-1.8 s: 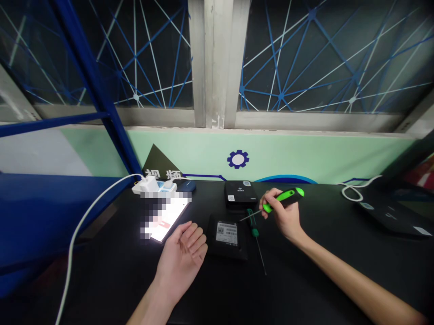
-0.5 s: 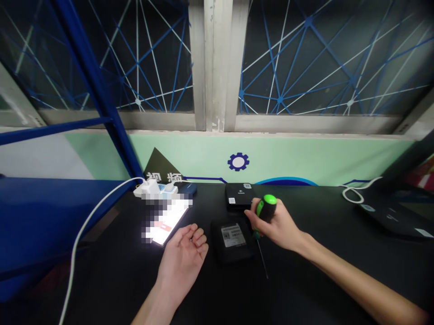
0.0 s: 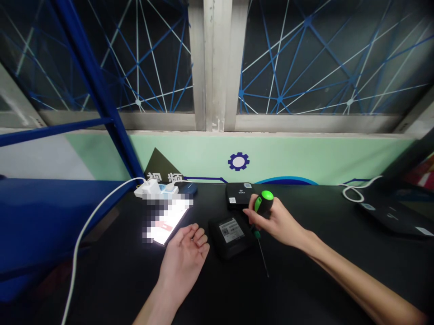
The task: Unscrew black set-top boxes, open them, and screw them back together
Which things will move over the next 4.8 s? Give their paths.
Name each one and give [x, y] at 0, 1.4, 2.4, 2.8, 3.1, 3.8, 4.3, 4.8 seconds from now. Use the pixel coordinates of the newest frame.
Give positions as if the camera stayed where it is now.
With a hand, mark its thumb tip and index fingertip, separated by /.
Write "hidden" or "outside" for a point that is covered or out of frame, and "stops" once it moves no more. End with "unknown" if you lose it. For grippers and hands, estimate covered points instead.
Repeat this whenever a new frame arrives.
bright green and black screwdriver: [262, 209] [253, 202] [246, 204] stops
left hand: [196, 227]/[193, 228] [200, 226]/[212, 222] [200, 226]/[211, 219] [202, 228]/[204, 228] [203, 227]/[198, 238] [200, 227]/[190, 242] stops
right hand: [245, 212]/[254, 221] [244, 209]/[244, 204] [240, 210]/[244, 216] [240, 211]/[237, 213] [239, 213]/[245, 213] [237, 214]/[243, 213] [238, 214]/[239, 214] [239, 212]/[238, 213]

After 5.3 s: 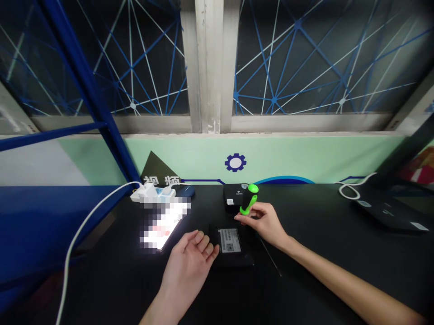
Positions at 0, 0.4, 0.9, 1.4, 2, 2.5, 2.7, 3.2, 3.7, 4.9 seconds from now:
bright green and black screwdriver: [246, 209] [244, 202] [241, 202] [244, 204] [269, 211] [260, 215] [254, 224] [252, 226] [254, 223] [265, 212]
left hand: [201, 231]/[194, 242] [201, 232]/[194, 242] [199, 233]/[200, 233] [199, 232]/[207, 220] [198, 230]/[209, 219] [201, 230]/[217, 222] [203, 229]/[220, 223] [206, 229]/[224, 225] [207, 231]/[225, 228] [209, 234]/[229, 233]
right hand: [235, 219]/[241, 219] [237, 214]/[233, 211] [239, 212]/[234, 213] [238, 214]/[238, 212] [257, 197]/[250, 209] [248, 205]/[252, 218] [241, 216]/[243, 229] [241, 219]/[244, 231] [242, 216]/[248, 228] [253, 201]/[260, 214]

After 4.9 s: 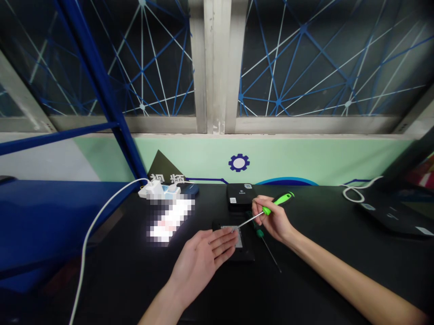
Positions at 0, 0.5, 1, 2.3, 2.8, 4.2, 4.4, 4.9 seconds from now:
bright green and black screwdriver: [267, 210] [267, 210] [262, 209] [251, 214] [256, 208] [268, 220] [266, 220] [250, 211]
left hand: [213, 229]/[231, 229] [214, 230]/[232, 230] [213, 230]/[231, 231] [218, 234]/[207, 251] [212, 229]/[220, 231] [199, 225]/[187, 250] [200, 222]/[187, 247] [190, 207]/[178, 233]
right hand: [255, 199]/[262, 212] [256, 198]/[262, 212] [252, 199]/[258, 209] [257, 194]/[252, 211] [263, 189]/[258, 204] [264, 194]/[263, 218] [253, 199]/[257, 221] [231, 216]/[246, 221]

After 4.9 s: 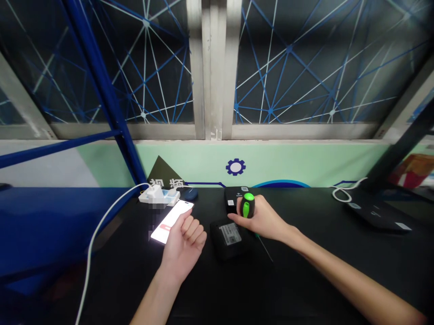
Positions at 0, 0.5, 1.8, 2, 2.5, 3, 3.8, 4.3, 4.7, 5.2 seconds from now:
black set-top box with barcode label: [230, 237] [232, 238] [237, 245] [238, 245] [233, 241] [233, 241] [232, 237] stops
left hand: [192, 209]/[180, 233] [194, 216]/[183, 239] [196, 217]/[184, 241] [199, 218]/[187, 242] stops
right hand: [230, 216]/[243, 220] [238, 232]/[240, 229] [241, 226]/[237, 226] [242, 228]/[236, 228] [238, 223]/[234, 226] [239, 223]/[236, 225] [237, 217]/[242, 218] [240, 215]/[238, 217] [239, 215]/[245, 216] [239, 216]/[248, 214]

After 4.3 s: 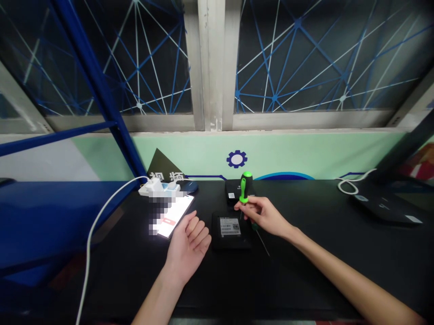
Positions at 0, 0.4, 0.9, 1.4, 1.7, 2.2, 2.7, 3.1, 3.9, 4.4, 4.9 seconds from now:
bright green and black screwdriver: [244, 197] [243, 198] [246, 199] [243, 199] [243, 195] [244, 197] [243, 200] [246, 200] [264, 191] [273, 204] [261, 207]
left hand: [197, 211]/[185, 235] [197, 212]/[185, 235] [197, 212]/[185, 236] [198, 212]/[185, 236] [197, 212]/[185, 236] [197, 212]/[185, 236] [197, 213]/[185, 236] [198, 213]/[186, 236] [198, 214]/[187, 232] [199, 213]/[209, 207] [204, 214]/[215, 207]
right hand: [239, 209]/[237, 210] [239, 209]/[245, 209] [238, 209]/[248, 207] [237, 209]/[244, 208] [241, 203]/[241, 207] [239, 207]/[244, 207] [237, 211]/[243, 209] [238, 208]/[238, 210] [253, 195]/[251, 196] [264, 190]/[261, 204] [250, 200]/[250, 210]

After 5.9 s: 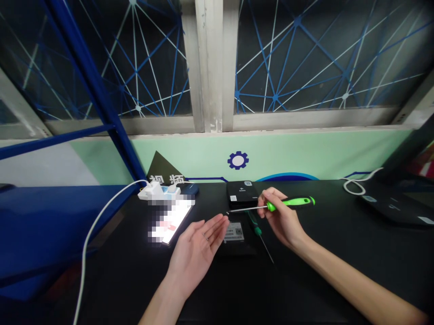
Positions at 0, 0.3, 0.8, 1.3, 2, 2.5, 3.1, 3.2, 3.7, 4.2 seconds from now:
left hand: [207, 221]/[218, 214] [209, 221]/[222, 216] [211, 221]/[227, 218] [213, 223]/[227, 219] [215, 224]/[230, 222] [211, 224]/[222, 223] [207, 221]/[196, 239] [207, 221]/[197, 238] [204, 224]/[208, 216] [203, 230]/[206, 214]

